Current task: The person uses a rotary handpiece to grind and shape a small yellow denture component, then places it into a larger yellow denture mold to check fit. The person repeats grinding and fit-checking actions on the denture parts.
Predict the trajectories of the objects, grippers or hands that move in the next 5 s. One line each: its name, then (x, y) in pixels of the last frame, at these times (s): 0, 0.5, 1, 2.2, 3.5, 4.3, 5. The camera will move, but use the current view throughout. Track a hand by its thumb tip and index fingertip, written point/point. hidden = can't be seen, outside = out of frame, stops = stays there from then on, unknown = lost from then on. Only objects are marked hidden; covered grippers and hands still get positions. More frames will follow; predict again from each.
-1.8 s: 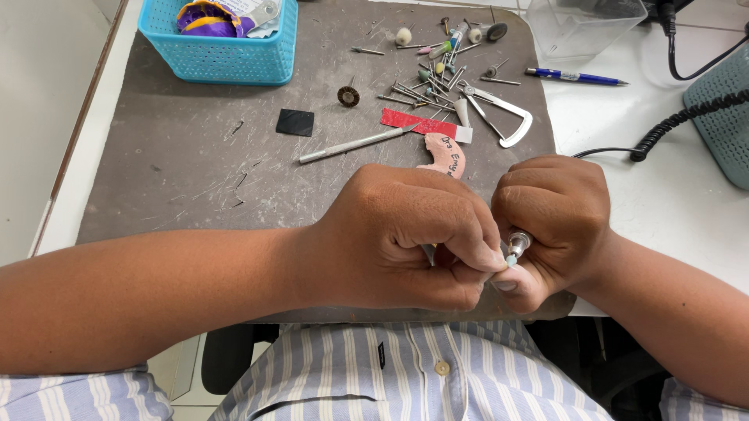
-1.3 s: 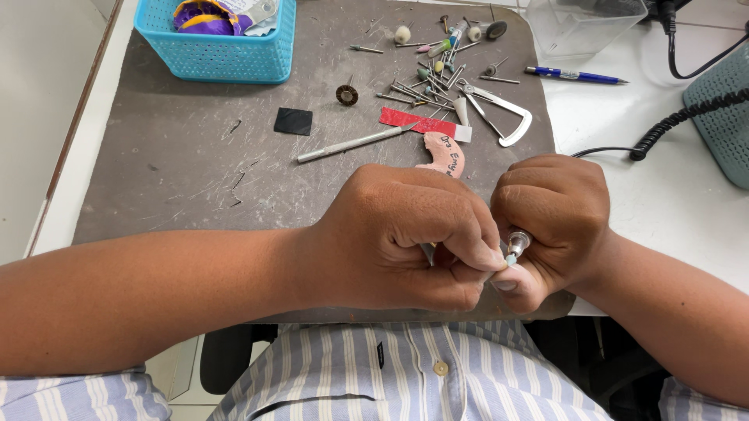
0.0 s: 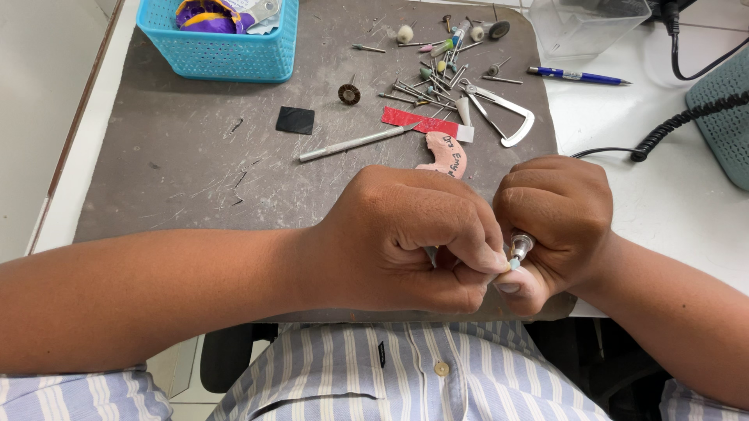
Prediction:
left hand: (491, 276)/(478, 270) (490, 286)/(483, 272) (491, 277)/(483, 269) (493, 286)/(484, 275) (493, 284)/(483, 273) (492, 286)/(483, 275) (493, 291)/(483, 277)

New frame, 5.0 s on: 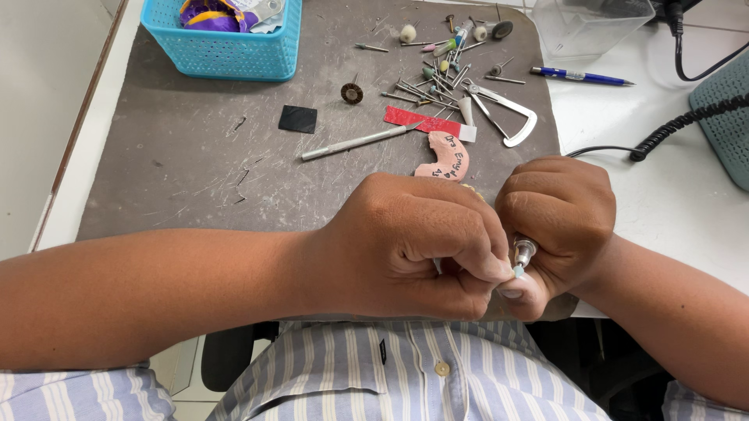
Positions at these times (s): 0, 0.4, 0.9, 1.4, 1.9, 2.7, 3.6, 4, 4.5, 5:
rotary handpiece with pale green bit: (525, 248) (526, 247) (529, 245) (527, 248) (526, 248) (526, 248) (525, 246) (525, 247) (570, 259) (584, 262)
small yellow denture tooth: (514, 276) (514, 275) (516, 271) (515, 275) (514, 275) (514, 276) (514, 275) (514, 276) (497, 242) (499, 224)
left hand: (496, 291)/(485, 276) (497, 294)/(485, 281) (496, 283)/(489, 271) (498, 292)/(486, 278) (497, 294)/(485, 281) (498, 296)/(478, 284) (495, 292)/(485, 278) (495, 290)/(485, 281) (488, 239)/(486, 221) (487, 242)/(479, 220)
right hand: (493, 279)/(519, 231) (493, 279)/(520, 231) (496, 280)/(519, 230) (494, 278)/(519, 232) (493, 286)/(517, 231) (491, 282)/(519, 230) (491, 277)/(519, 230) (494, 285)/(521, 232) (487, 255)/(510, 212) (497, 246)/(521, 211)

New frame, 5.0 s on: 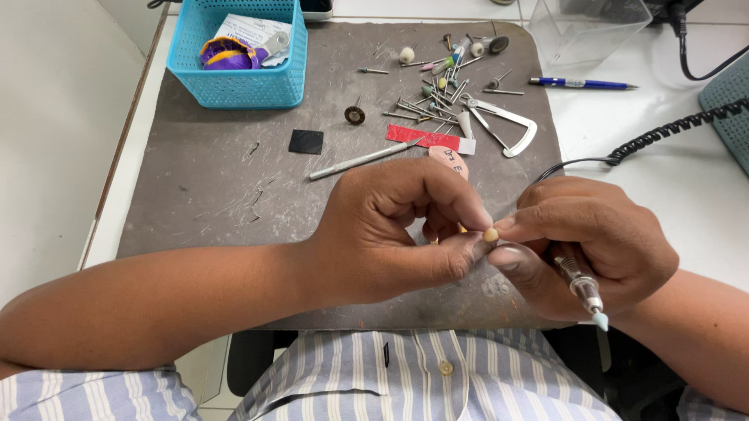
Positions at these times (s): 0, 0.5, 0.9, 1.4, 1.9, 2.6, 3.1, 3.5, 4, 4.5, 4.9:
rotary handpiece with pale green bit: (575, 269) (577, 255) (588, 257) (547, 243) (535, 251) (531, 248) (530, 245) (529, 247) (558, 114) (535, 180) (529, 165)
small yellow denture tooth: (490, 235) (498, 215) (499, 224) (508, 266) (509, 274) (508, 273) (507, 270) (506, 269) (495, 227) (487, 212) (493, 229)
left hand: (479, 252)/(470, 232) (473, 232)/(486, 221) (488, 241)/(494, 230) (498, 289)/(490, 259) (506, 304)/(494, 273) (500, 304)/(490, 276) (491, 294)/(489, 272) (491, 294)/(489, 272) (484, 241)/(491, 222) (468, 205)/(492, 221) (474, 226)/(488, 249)
right hand: (491, 255)/(512, 221) (489, 217)/(516, 198) (505, 218)/(524, 203) (498, 285)/(538, 237) (487, 290)/(532, 243) (489, 286)/(531, 238) (492, 282)/(532, 239) (487, 284)/(531, 239) (541, 123)/(551, 140) (524, 199)/(531, 174) (517, 177)/(529, 162)

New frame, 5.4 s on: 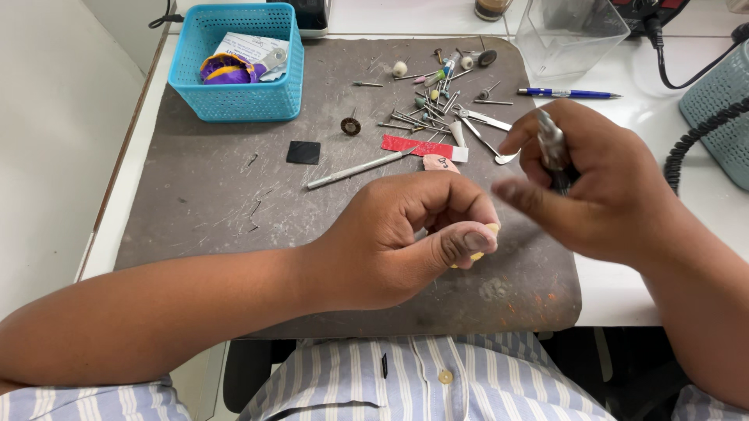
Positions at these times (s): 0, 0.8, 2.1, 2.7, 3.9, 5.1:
rotary handpiece with pale green bit: (556, 158) (569, 262) (539, 236) (534, 231) (528, 227) (530, 233)
small yellow denture tooth: (491, 230) (490, 219) (496, 251) (495, 246) (495, 245) (499, 254)
left hand: (483, 245)/(485, 234) (480, 238)/(478, 231) (482, 261)/(482, 268) (477, 260)/(479, 266) (481, 257)/(481, 264) (484, 267)/(480, 272)
right hand: (503, 180)/(509, 152) (493, 230)/(504, 203) (488, 258)/(547, 233) (485, 256)/(543, 224) (481, 256)/(536, 219) (485, 263)/(539, 227)

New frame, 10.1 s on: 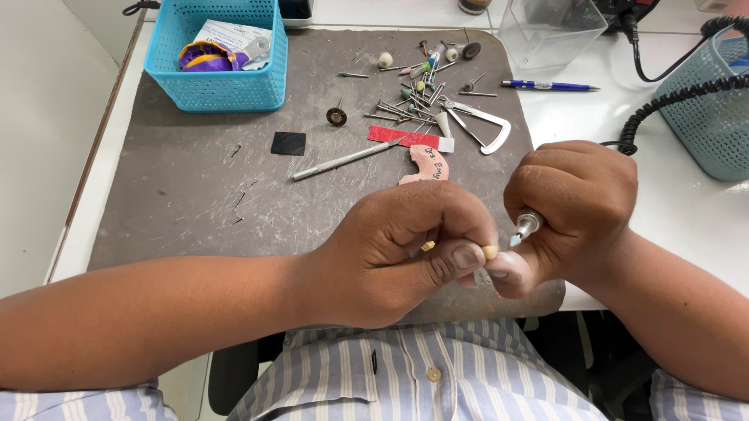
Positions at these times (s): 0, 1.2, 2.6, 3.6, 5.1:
rotary handpiece with pale green bit: (529, 221) (525, 235) stops
small yellow denture tooth: (489, 251) (492, 264) stops
left hand: (477, 259)/(471, 267) (470, 272)/(474, 265) (476, 271)/(470, 272) (476, 273)/(470, 275) (467, 274)/(475, 274)
right hand: (476, 265)/(536, 216) (477, 284)/(539, 222) (482, 287)/(533, 221) stops

